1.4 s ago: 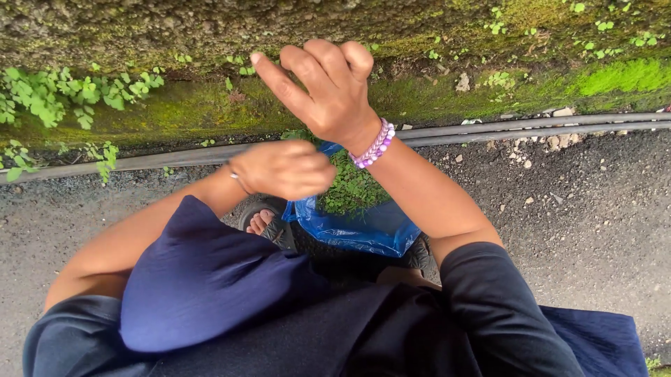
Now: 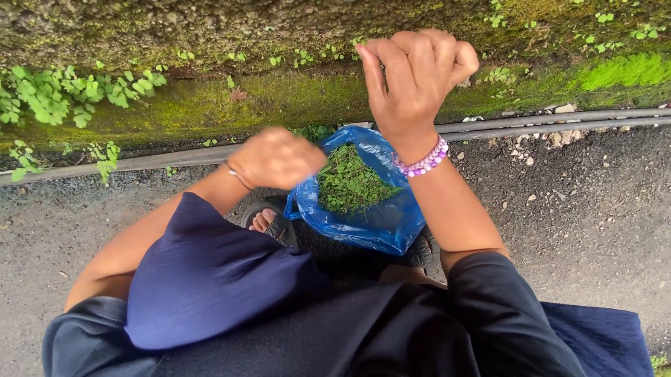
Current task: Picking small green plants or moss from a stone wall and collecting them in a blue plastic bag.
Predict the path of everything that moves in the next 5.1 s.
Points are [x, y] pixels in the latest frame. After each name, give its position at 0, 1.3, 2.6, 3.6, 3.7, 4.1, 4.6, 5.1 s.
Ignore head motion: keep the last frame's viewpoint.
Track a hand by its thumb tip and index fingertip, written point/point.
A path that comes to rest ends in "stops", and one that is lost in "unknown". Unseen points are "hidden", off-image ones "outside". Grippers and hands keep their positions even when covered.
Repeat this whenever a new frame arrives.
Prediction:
left hand: [315, 154]/[313, 162] [296, 152]/[295, 162] [271, 86]/[273, 87] [342, 182]/[336, 181] [338, 184]/[332, 180] [213, 82]/[208, 90] [181, 62]/[175, 67] [185, 55]/[186, 66]
right hand: [361, 42]/[369, 48] [355, 93]/[355, 103] [325, 116]/[326, 129] [349, 159]/[358, 163] [352, 148]/[356, 151] [351, 62]/[364, 62] [347, 91]/[353, 110] [338, 184]/[345, 184]

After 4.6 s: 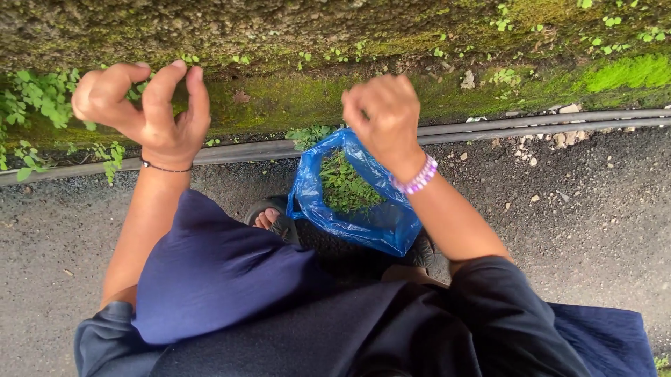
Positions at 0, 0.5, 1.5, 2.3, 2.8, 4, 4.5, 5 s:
left hand: [184, 65]/[178, 70] [188, 57]/[190, 68] [240, 88]/[237, 90] [202, 59]/[198, 62] [330, 170]/[330, 175] [303, 71]/[301, 67] [352, 176]/[342, 177] [341, 167]/[337, 156]
right hand: [351, 93]/[356, 112] [341, 185]/[347, 185] [251, 65]/[248, 65] [346, 166]/[339, 170] [342, 61]/[348, 63] [353, 50]/[364, 58] [361, 57]/[360, 67] [411, 95]/[417, 105]

